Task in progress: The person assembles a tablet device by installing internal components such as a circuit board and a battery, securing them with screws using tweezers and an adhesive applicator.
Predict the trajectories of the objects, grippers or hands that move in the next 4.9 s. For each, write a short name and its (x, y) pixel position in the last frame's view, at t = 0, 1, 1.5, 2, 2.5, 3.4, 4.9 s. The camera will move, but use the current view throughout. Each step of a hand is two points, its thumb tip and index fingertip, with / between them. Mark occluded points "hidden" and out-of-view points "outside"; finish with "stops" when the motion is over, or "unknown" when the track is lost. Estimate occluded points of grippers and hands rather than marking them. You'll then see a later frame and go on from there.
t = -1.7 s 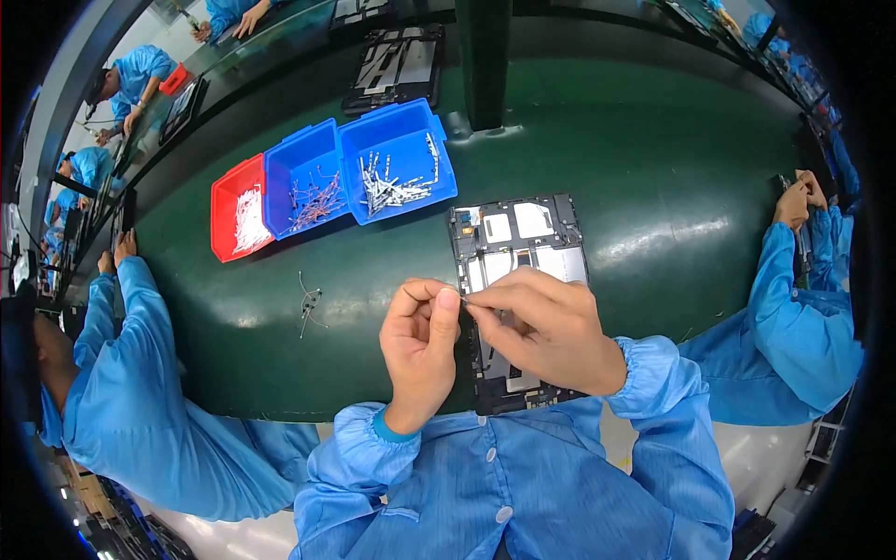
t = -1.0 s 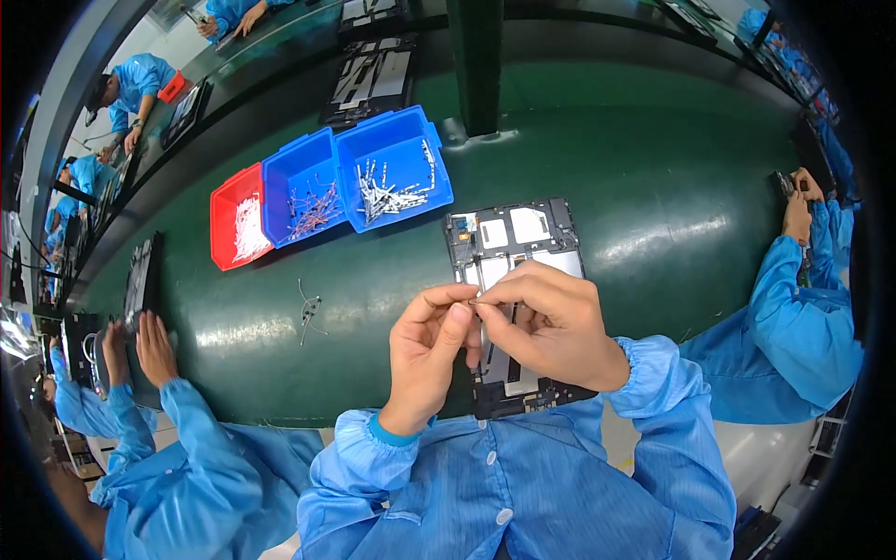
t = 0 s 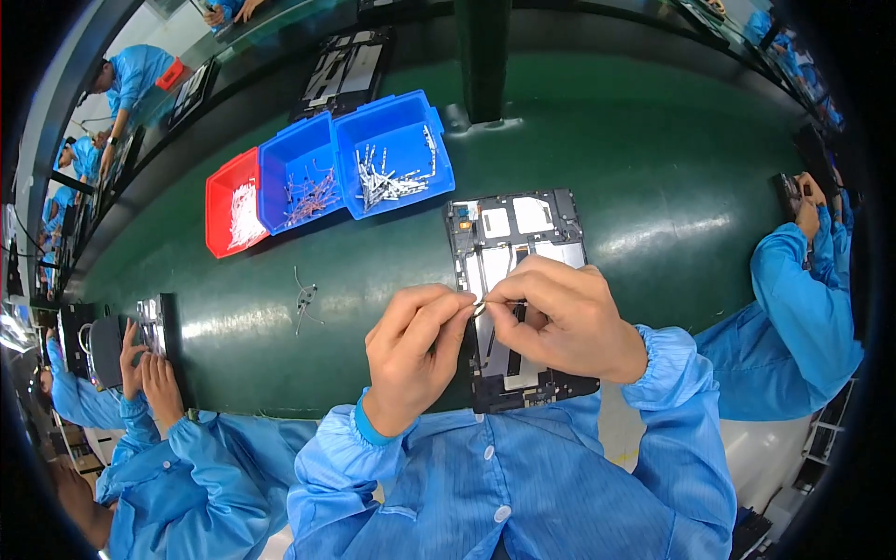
tiny wired microphone: (479, 302) (456, 261) (455, 262) (456, 262) (465, 259) hidden hidden
left hand: (466, 308)/(466, 291) (447, 262)/(442, 268) (446, 265)/(441, 272) (447, 266)/(441, 272) (452, 263)/(444, 261) (459, 248)/(454, 244) (219, 210)/(221, 212)
right hand: (500, 306)/(502, 299) (477, 268)/(483, 260) (476, 270)/(484, 260) (477, 271)/(487, 261) (489, 267)/(491, 257) (416, 159)/(408, 156) (522, 183)/(524, 183)

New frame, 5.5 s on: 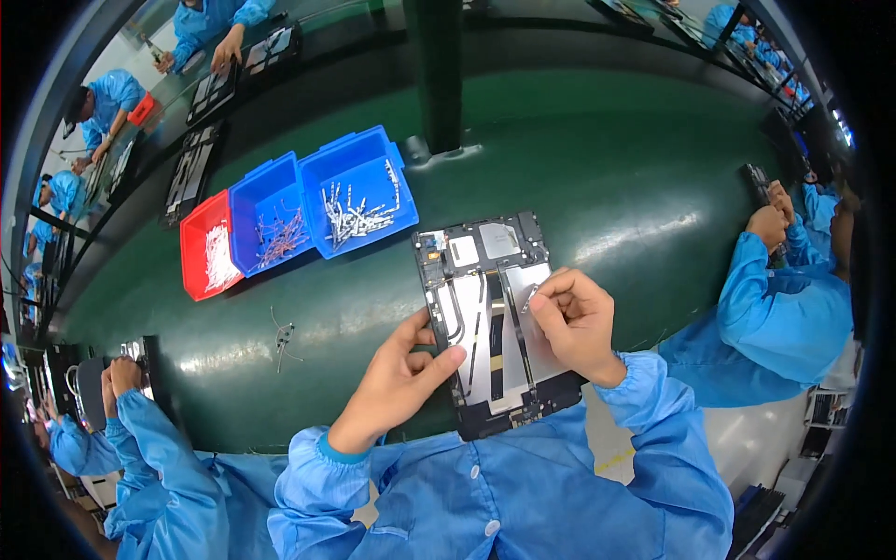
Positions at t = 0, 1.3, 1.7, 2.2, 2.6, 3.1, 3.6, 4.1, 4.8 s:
open black tablet assembly: (497, 325) (455, 182) (457, 188) (463, 190) (456, 192) (454, 193) (467, 187) stops
white button flex strip: (531, 297) (511, 244) (514, 254) (516, 258) (514, 261) (515, 262) (519, 254) stops
left hand: (464, 352)/(440, 312) (486, 256)/(466, 226) (480, 267)/(464, 233) (484, 264)/(464, 225) (480, 262)/(465, 237) (475, 263)/(468, 231) (480, 263)/(466, 221) (492, 254)/(471, 218) (480, 261)/(463, 215)
right hand: (534, 298)/(540, 298) (519, 242)/(527, 239) (524, 252)/(535, 257) (528, 253)/(542, 264) (529, 233)/(526, 228) (527, 237)/(529, 207) (523, 261)/(530, 201) (533, 230)/(531, 189) (530, 254)/(527, 186)

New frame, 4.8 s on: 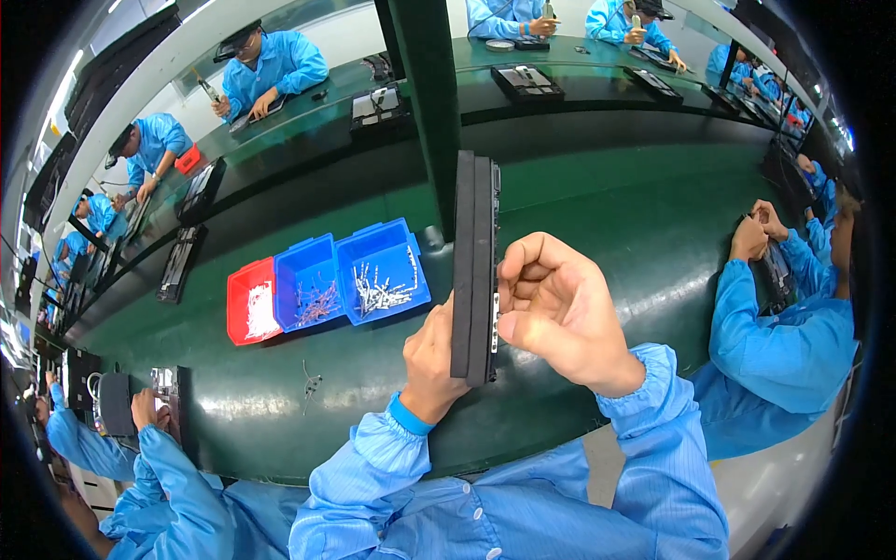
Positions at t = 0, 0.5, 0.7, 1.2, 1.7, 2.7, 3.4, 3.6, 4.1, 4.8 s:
open black tablet assembly: (475, 267) (477, 267) (448, 263) (504, 389) (480, 407) (480, 402) (533, 332) (533, 255) (511, 158) (481, 164)
open black tablet assembly: hidden hidden hidden hidden hidden (634, 141) (634, 141) (634, 141) (634, 141) (614, 129)
white button flex strip: (496, 322) (494, 324) (458, 315) hidden hidden hidden hidden hidden hidden hidden
tiny wired microphone: hidden hidden hidden hidden hidden hidden (319, 381) (323, 376) (299, 369) (479, 355)
left hand: (483, 331)/(467, 292) (490, 332)/(468, 291) (470, 327)/(459, 305) (475, 366)/(465, 341) (450, 356)/(465, 333) (449, 354)/(468, 332) (315, 394)/(311, 379) (320, 384)/(317, 373) (296, 372)/(295, 371) (466, 362)/(470, 356)
right hand: (502, 324)/(503, 272) (494, 354)/(500, 282) (550, 286)/(546, 231) (543, 400)/(527, 393) (486, 445)/(462, 448) (488, 442)/(468, 440) (568, 409)/(582, 349) (572, 317)/(580, 273) (540, 182)/(557, 165) (636, 150)/(629, 155)

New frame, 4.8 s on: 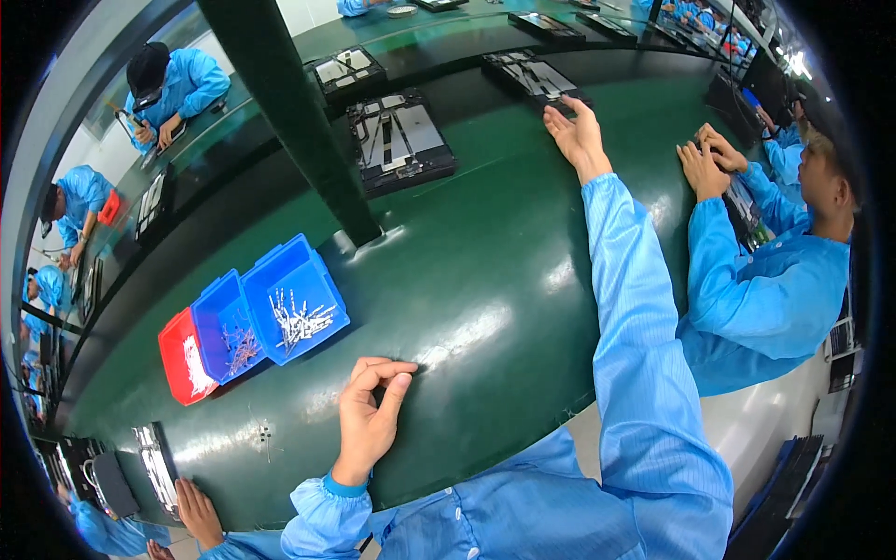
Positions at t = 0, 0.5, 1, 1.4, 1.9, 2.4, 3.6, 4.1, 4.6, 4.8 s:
open black tablet assembly: (535, 78) (530, 77) (511, 142) (492, 354) (481, 376) (457, 413) stops
tiny wired microphone: (419, 368) (411, 363) (392, 372) (421, 378) (439, 369) (359, 429) (391, 397) stops
left hand: (406, 379)/(410, 370) (402, 370)/(407, 363) (383, 375)/(390, 368) (412, 386)/(422, 375) (432, 379)/(439, 368) (348, 435)/(353, 420) (380, 404)/(380, 390) (383, 402)/(380, 400) stops
right hand: (564, 97)/(557, 104) (544, 90)/(537, 94) (519, 179)/(516, 180) (529, 483)/(505, 459) (478, 295)/(483, 261) (403, 423)/(390, 387) (410, 397)/(405, 392) (409, 403)/(415, 396) (409, 402)/(408, 397) (409, 403)/(407, 398)

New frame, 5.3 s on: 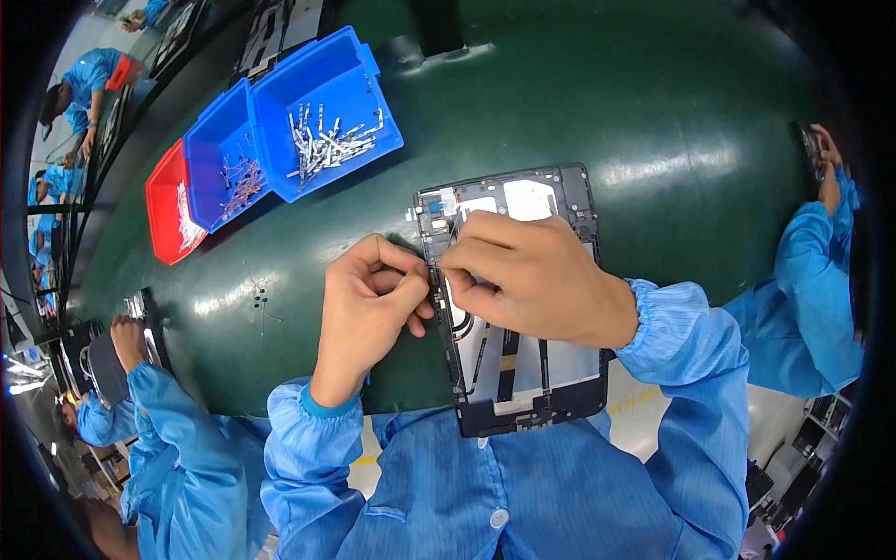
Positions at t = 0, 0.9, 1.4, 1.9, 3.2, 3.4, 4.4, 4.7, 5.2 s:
open black tablet assembly: (515, 298) (515, 298) (515, 298) (515, 298) (515, 298) (515, 298) (515, 298) (515, 298) (531, 309)
white button flex strip: hidden hidden (302, 143) (404, 229) (400, 234) (403, 234) (531, 166) (567, 257) (588, 265)
left hand: (423, 273)/(417, 270) (437, 259)/(428, 256) (377, 221)/(379, 207) (406, 244)/(422, 247) (413, 252)/(411, 249) (412, 252)/(407, 246) (137, 232)/(142, 224) (315, 271)/(315, 249) (527, 311)/(529, 300)
right hand: (467, 276)/(464, 270) (327, 137)/(319, 128) (308, 143)/(322, 132) (404, 234)/(401, 224) (419, 242)/(422, 235) (421, 242)/(425, 237) (539, 175)/(540, 174) (572, 250)/(577, 247) (604, 260)/(606, 258)

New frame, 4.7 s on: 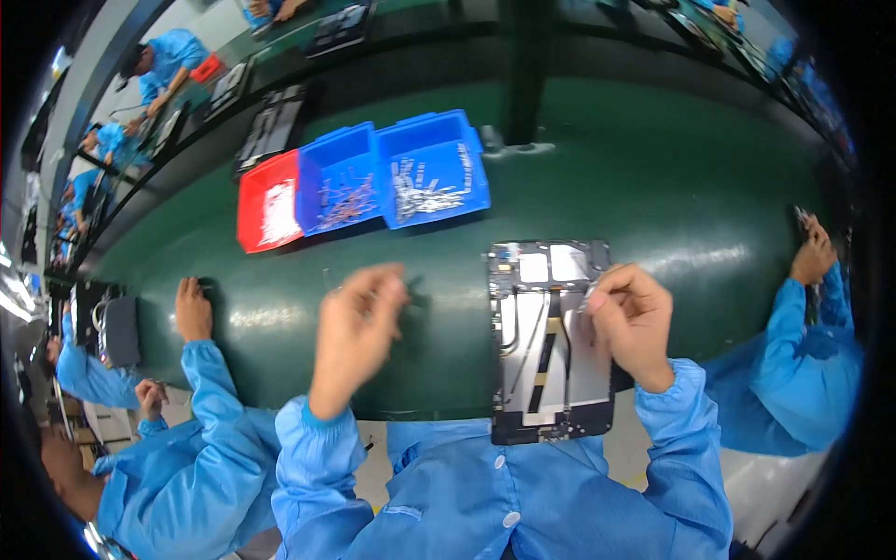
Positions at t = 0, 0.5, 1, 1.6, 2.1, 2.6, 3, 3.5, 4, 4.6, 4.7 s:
open black tablet assembly: (550, 342) (557, 342) (516, 175) (513, 181) (510, 194) (501, 200) (514, 204) (507, 200) (502, 200) (511, 204) (513, 201)
white button flex strip: (587, 300) (600, 308) (591, 262) (568, 254) (562, 280) (544, 289) (548, 301) (533, 291) (526, 292) (537, 301) (537, 272)
left hand: (397, 289)/(392, 276) (556, 335)/(556, 333) (533, 251)/(532, 233) (538, 253)/(525, 234) (524, 269)/(512, 228) (524, 275)/(500, 225) (523, 272)/(492, 216) (508, 270)/(482, 215) (512, 273)/(479, 215) (520, 277)/(484, 215) (511, 273)/(485, 216)
right hand: (590, 294)/(594, 293) (612, 304)/(613, 304) (604, 260)/(608, 254) (577, 253)/(579, 249) (574, 278)/(587, 288) (564, 271)/(556, 270) (564, 270)/(556, 260) (545, 299)/(545, 226) (535, 306)/(535, 219) (533, 340)/(546, 228) (569, 315)/(578, 194)

